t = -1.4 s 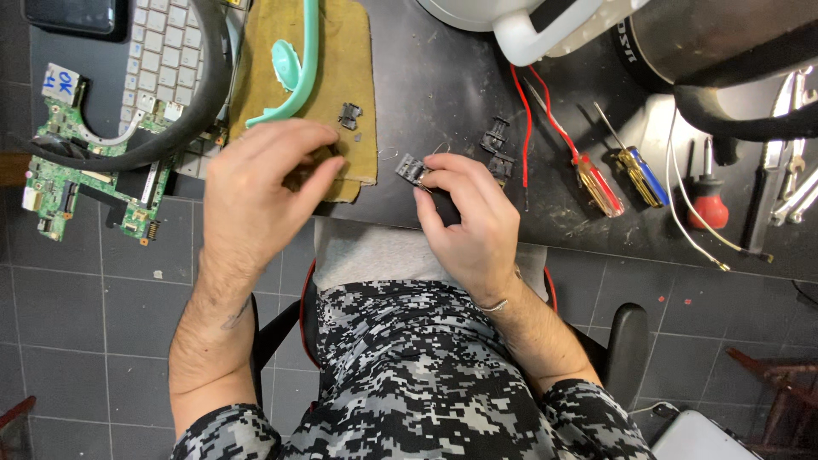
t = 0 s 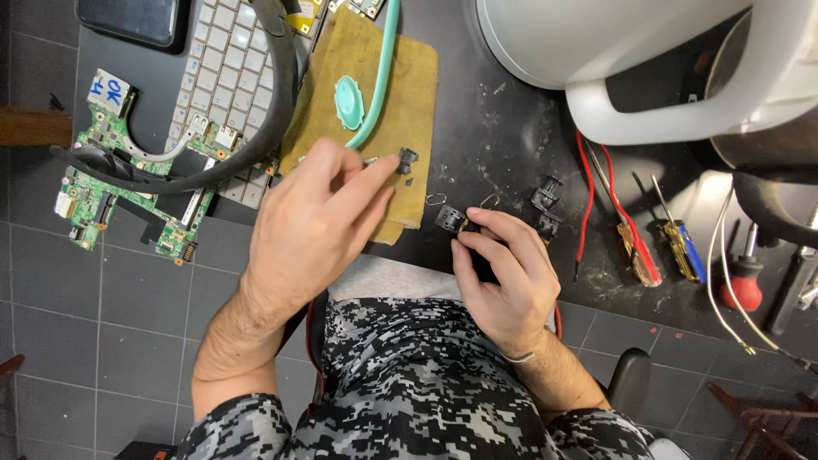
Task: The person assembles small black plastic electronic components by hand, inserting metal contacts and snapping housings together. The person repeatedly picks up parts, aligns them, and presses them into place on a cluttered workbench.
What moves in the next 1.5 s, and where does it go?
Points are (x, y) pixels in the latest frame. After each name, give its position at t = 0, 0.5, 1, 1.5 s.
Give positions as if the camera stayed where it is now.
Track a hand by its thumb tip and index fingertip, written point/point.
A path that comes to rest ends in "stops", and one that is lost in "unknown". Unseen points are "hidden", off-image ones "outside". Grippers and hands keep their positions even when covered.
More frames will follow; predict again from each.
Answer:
left hand: (386, 184)/(388, 156) (443, 203)/(419, 210) (432, 193)/(417, 194) (445, 192)/(427, 201)
right hand: (461, 233)/(461, 237) (473, 296)/(476, 301) (521, 265)/(527, 271) (470, 286)/(477, 291)

